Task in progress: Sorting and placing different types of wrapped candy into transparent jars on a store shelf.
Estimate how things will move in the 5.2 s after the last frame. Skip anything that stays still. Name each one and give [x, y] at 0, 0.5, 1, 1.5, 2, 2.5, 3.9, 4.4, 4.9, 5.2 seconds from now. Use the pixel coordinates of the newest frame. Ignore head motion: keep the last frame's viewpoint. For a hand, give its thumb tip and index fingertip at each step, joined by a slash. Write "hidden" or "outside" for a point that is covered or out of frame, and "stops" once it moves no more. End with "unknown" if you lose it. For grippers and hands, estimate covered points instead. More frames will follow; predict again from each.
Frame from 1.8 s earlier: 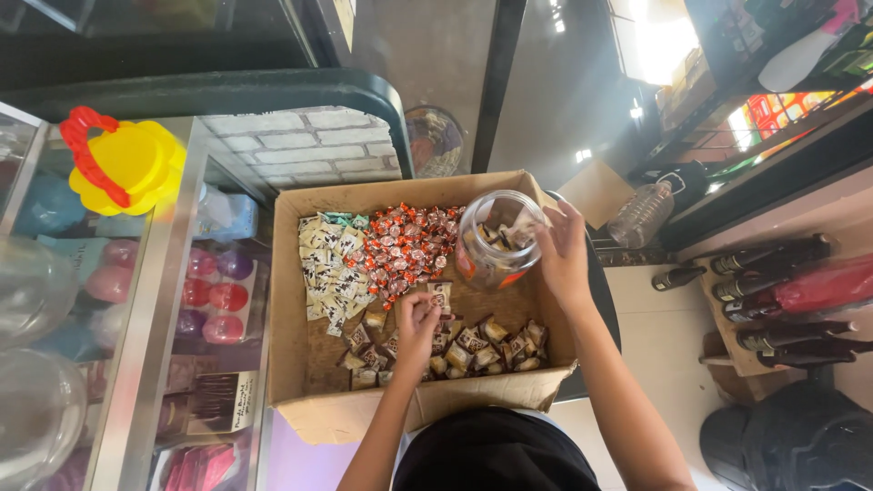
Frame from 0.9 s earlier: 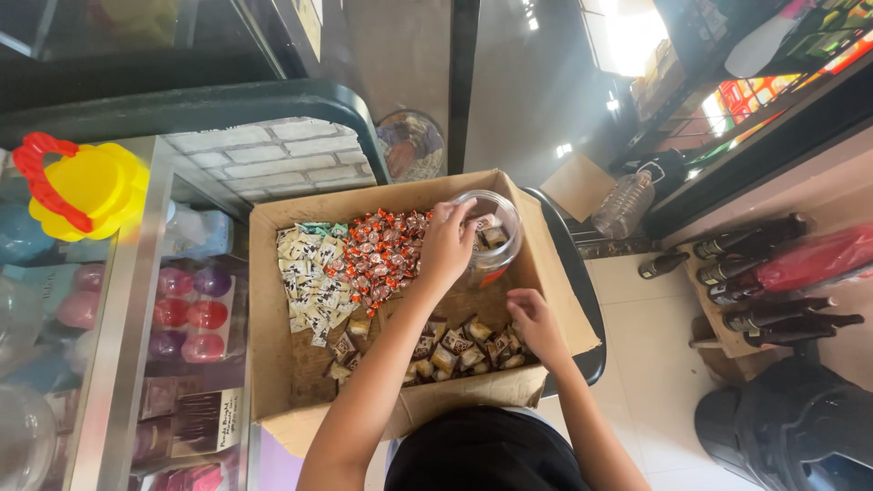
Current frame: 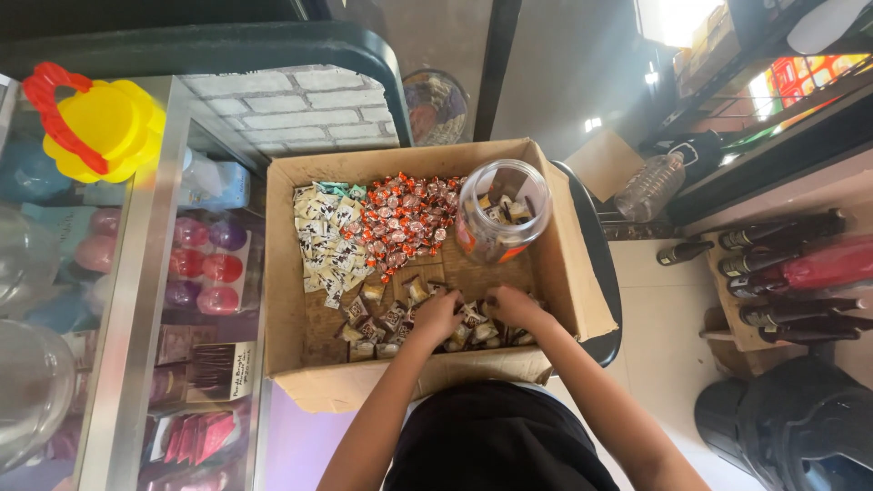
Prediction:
brown and cream wrapped candy: hidden [485, 290] [535, 208] [517, 212] hidden hidden hidden hidden hidden hidden
brown and cream wrapped candy: hidden [457, 285] [430, 264] [449, 243] hidden hidden hidden hidden hidden hidden
brown and cream wrapped candy: hidden hidden hidden hidden hidden hidden [446, 279] [422, 254] [221, 366] outside
brown and cream wrapped candy: hidden hidden hidden hidden hidden hidden hidden hidden [366, 324] outside
left hand: [464, 317]/[459, 302] [443, 281]/[442, 278] [409, 266]/[413, 266] [431, 242]/[433, 242] [498, 198]/[499, 190] [438, 242]/[437, 229] [431, 283]/[426, 277] [402, 265]/[399, 262] [202, 404]/[195, 403] outside
right hand: [488, 311]/[489, 302] [501, 304]/[488, 288] [548, 226]/[553, 208] [523, 228]/[517, 217] [519, 224]/[528, 193] [497, 259]/[503, 247] [512, 249]/[511, 236] [463, 284]/[466, 274] [373, 341]/[353, 321] outside

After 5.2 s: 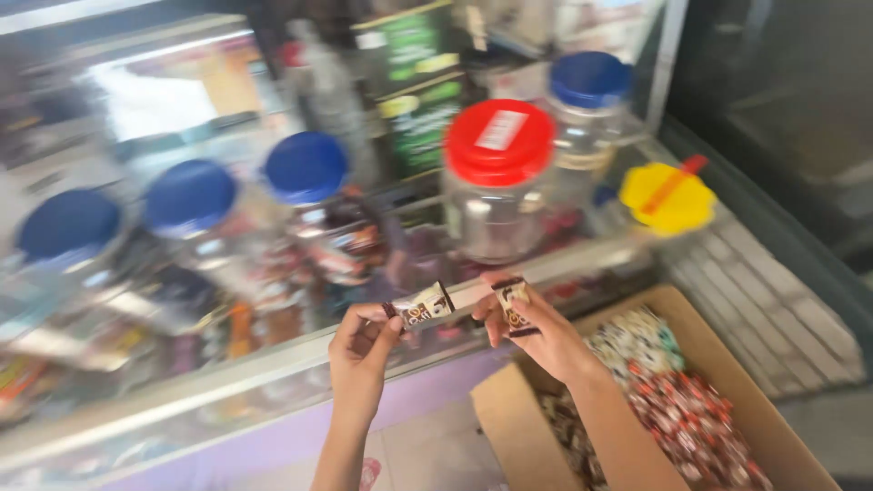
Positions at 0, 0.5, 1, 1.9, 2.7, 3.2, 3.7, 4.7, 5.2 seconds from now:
brown and cream wrapped candy: [423, 306] [22, 483] outside outside outside [273, 409] [446, 371] [727, 431] outside
brown and cream wrapped candy: [516, 307] [106, 396] outside outside [94, 385] [369, 359] [532, 367] outside hidden
left hand: [396, 321]/[390, 316] outside outside outside outside [270, 422]/[251, 396] [439, 378]/[431, 359] [703, 416]/[704, 403] outside
right hand: [514, 301]/[484, 280] [103, 382]/[54, 390] outside outside [115, 397]/[92, 378] [380, 352]/[370, 341] [541, 369]/[542, 347] outside outside

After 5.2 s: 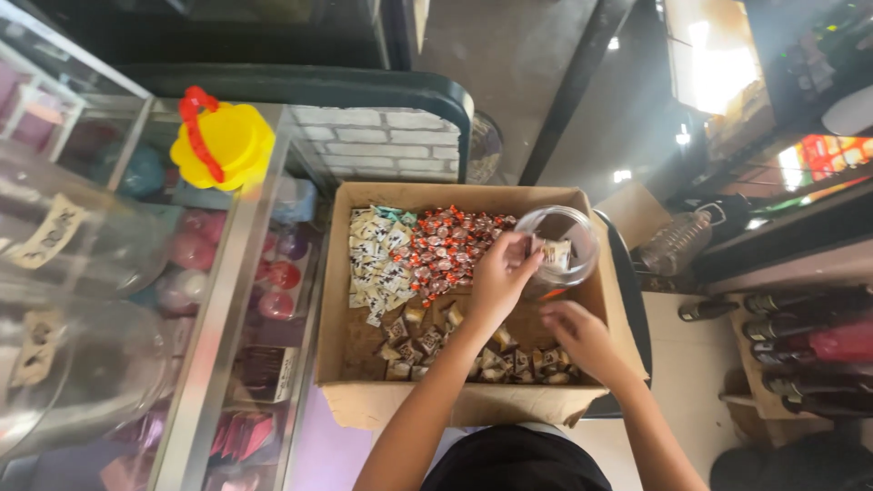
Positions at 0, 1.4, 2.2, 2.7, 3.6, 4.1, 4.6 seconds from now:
brown and cream wrapped candy: hidden [466, 320] [469, 315] [484, 314] hidden hidden hidden
brown and cream wrapped candy: hidden hidden [425, 310] [438, 303] [540, 241] hidden hidden
left hand: [540, 257]/[531, 243] [425, 323]/[425, 312] [428, 316]/[425, 299] [444, 308]/[449, 294] [542, 248]/[537, 229] [479, 274]/[481, 262] [470, 329]/[477, 314]
right hand: [549, 319]/[547, 309] [459, 330]/[460, 322] [478, 311]/[469, 304] [490, 322]/[489, 309] [549, 342]/[549, 334] [505, 341]/[509, 332] [502, 363]/[503, 340]

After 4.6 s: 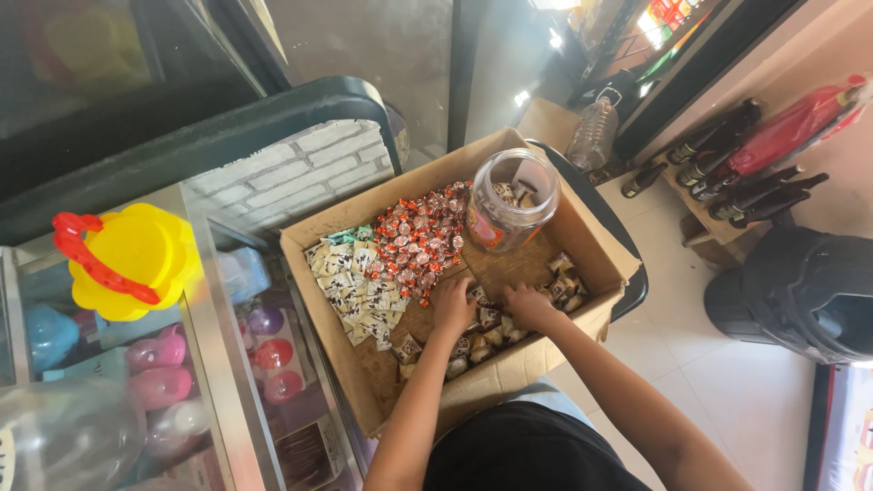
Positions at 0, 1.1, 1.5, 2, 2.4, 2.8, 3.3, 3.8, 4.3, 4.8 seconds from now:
brown and cream wrapped candy: hidden [502, 252] [522, 224] hidden hidden hidden hidden hidden hidden hidden
brown and cream wrapped candy: hidden [461, 261] [455, 249] [467, 204] [512, 177] hidden hidden hidden hidden hidden
brown and cream wrapped candy: hidden hidden hidden hidden hidden hidden hidden [493, 296] [525, 163] hidden
brown and cream wrapped candy: hidden hidden hidden hidden hidden hidden hidden [465, 314] [475, 283] [473, 183]
left hand: [472, 297]/[472, 280] [454, 268]/[452, 257] [448, 257]/[444, 244] [459, 216]/[453, 202] [507, 171]/[508, 155] [468, 216]/[471, 205] [460, 314]/[450, 286] [467, 321]/[457, 303] [474, 289]/[470, 286] [469, 192]/[463, 184]
right hand: [516, 312]/[506, 290] [505, 262]/[504, 276] [525, 238]/[517, 231] [554, 186]/[557, 176] [565, 224]/[561, 218] [507, 277]/[507, 269] [491, 321]/[488, 308] [503, 292]/[507, 291] [537, 167]/[539, 154] [549, 189]/[544, 182]

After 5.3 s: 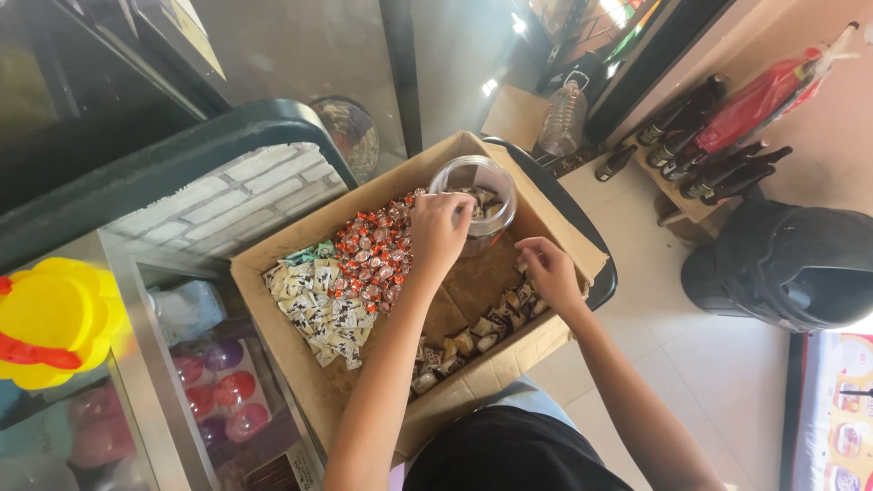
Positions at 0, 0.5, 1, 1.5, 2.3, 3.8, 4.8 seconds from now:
brown and cream wrapped candy: hidden hidden [482, 318] [471, 300] [521, 205] hidden hidden
brown and cream wrapped candy: hidden hidden hidden [438, 308] [430, 264] hidden hidden
brown and cream wrapped candy: hidden hidden hidden hidden hidden [516, 306] [520, 288]
left hand: [473, 208]/[471, 206] [430, 328]/[417, 310] [427, 344]/[422, 322] [430, 312]/[426, 305] [417, 272]/[411, 268] [492, 322]/[482, 295] [502, 304]/[502, 297]
right hand: [526, 252]/[520, 247] [497, 330]/[494, 315] [491, 319]/[486, 310] [477, 302]/[473, 285] [509, 208]/[510, 192] [521, 317]/[511, 300] [530, 291]/[517, 291]

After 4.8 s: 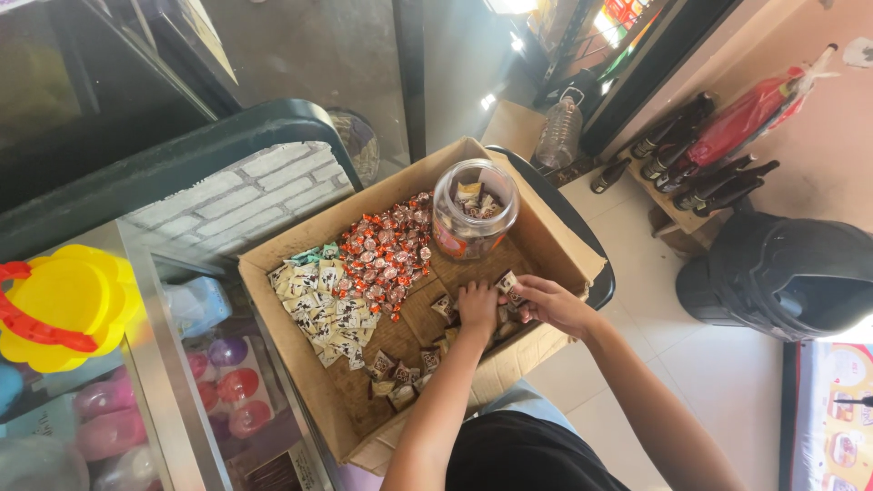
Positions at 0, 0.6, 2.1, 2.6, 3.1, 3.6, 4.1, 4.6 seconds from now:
brown and cream wrapped candy: hidden hidden [432, 302] [473, 273] hidden hidden hidden hidden
brown and cream wrapped candy: hidden hidden [408, 334] [413, 310] hidden hidden hidden hidden
left hand: [493, 304]/[493, 298] [452, 291]/[455, 290] [416, 341]/[407, 334] [409, 312]/[406, 304] [465, 254]/[450, 245] [417, 291]/[411, 283] [439, 318]/[425, 299] [425, 312]/[414, 310]
right hand: [518, 286]/[506, 287] [503, 296]/[498, 280] [441, 311]/[441, 293] [475, 266]/[476, 242] [516, 264]/[509, 257] [483, 327]/[480, 318] [483, 322]/[479, 318] [484, 282]/[479, 278]

